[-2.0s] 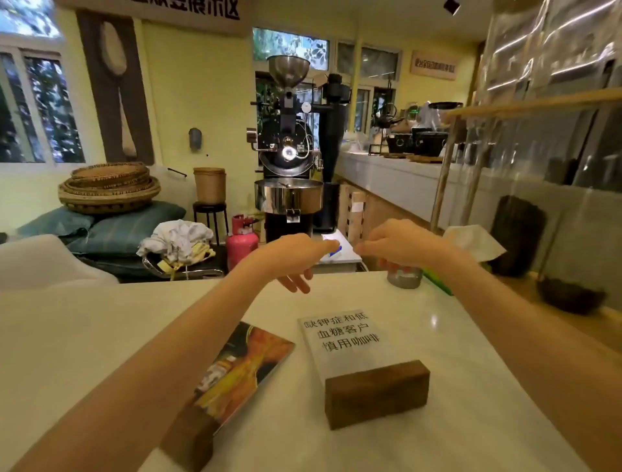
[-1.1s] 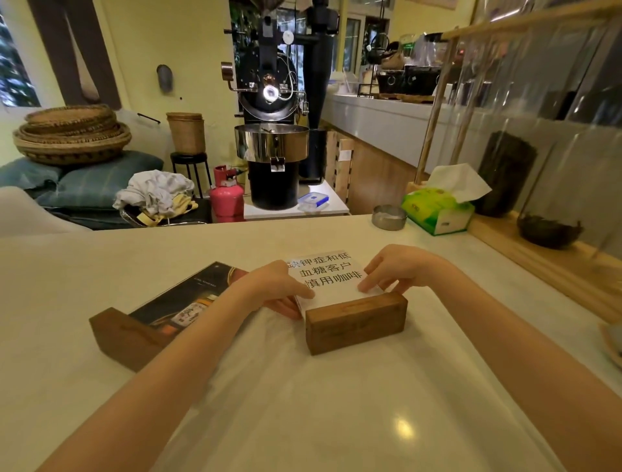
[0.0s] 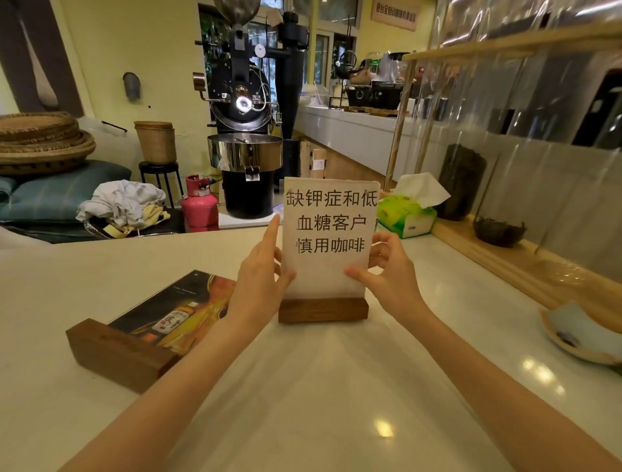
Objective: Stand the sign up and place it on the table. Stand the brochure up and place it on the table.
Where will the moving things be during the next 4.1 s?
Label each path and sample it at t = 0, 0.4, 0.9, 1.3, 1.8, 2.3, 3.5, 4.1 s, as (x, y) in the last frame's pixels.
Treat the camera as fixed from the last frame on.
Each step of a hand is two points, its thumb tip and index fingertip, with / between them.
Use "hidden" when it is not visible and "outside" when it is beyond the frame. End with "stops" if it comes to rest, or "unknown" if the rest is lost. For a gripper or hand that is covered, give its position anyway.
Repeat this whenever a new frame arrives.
black and orange brochure with wooden base: (163, 323) (163, 323) (163, 323) (163, 323) (163, 323) (172, 325) (193, 265) (189, 273)
left hand: (295, 269)/(274, 212) (295, 271)/(278, 223) (295, 274)/(281, 233) (297, 277)/(282, 233) (191, 276)/(200, 273) (160, 311)/(153, 298) (185, 279)/(163, 235) (198, 296)/(160, 247)
right hand: (343, 266)/(366, 239) (344, 270)/(367, 244) (344, 272)/(369, 247) (345, 270)/(375, 242) (239, 300)/(246, 304) (195, 336)/(199, 337) (222, 290)/(232, 269) (223, 304)/(231, 277)

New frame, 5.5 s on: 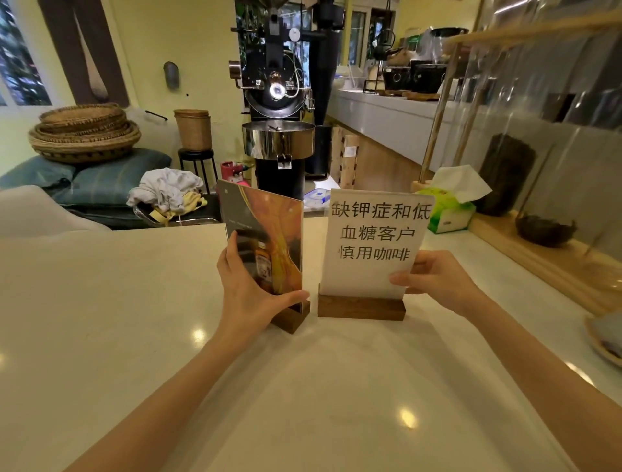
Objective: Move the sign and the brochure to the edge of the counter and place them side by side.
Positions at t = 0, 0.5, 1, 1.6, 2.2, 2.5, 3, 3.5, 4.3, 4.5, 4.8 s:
white Chinese text sign with wooden base: (372, 255) (450, 251) (528, 251) (565, 252) (563, 253) (571, 248) (570, 254) (570, 254) (570, 254) (570, 254) (574, 250)
black and orange brochure with wooden base: (266, 253) (359, 232) (437, 215) (495, 211) (511, 206) (510, 205) (513, 201) (511, 202) (516, 201) stops
left hand: (307, 293)/(239, 228) (388, 270)/(333, 208) (462, 253)/(413, 195) (511, 245)/(471, 188) (524, 241)/(488, 188) (522, 241)/(487, 192) (495, 250)/(498, 241) (486, 251)/(494, 246) (492, 253)/(500, 246) (503, 256)/(508, 257) (517, 267)/(526, 262)
right hand: (389, 279)/(386, 254) (468, 276)/(465, 255) (546, 277)/(549, 263) (586, 275)/(594, 264) (583, 273)/(600, 264) (596, 242)/(612, 223) (549, 163)/(547, 162) (532, 169)/(534, 172) (536, 167)/(538, 172) (550, 162)/(559, 170) (588, 192)/(584, 189)

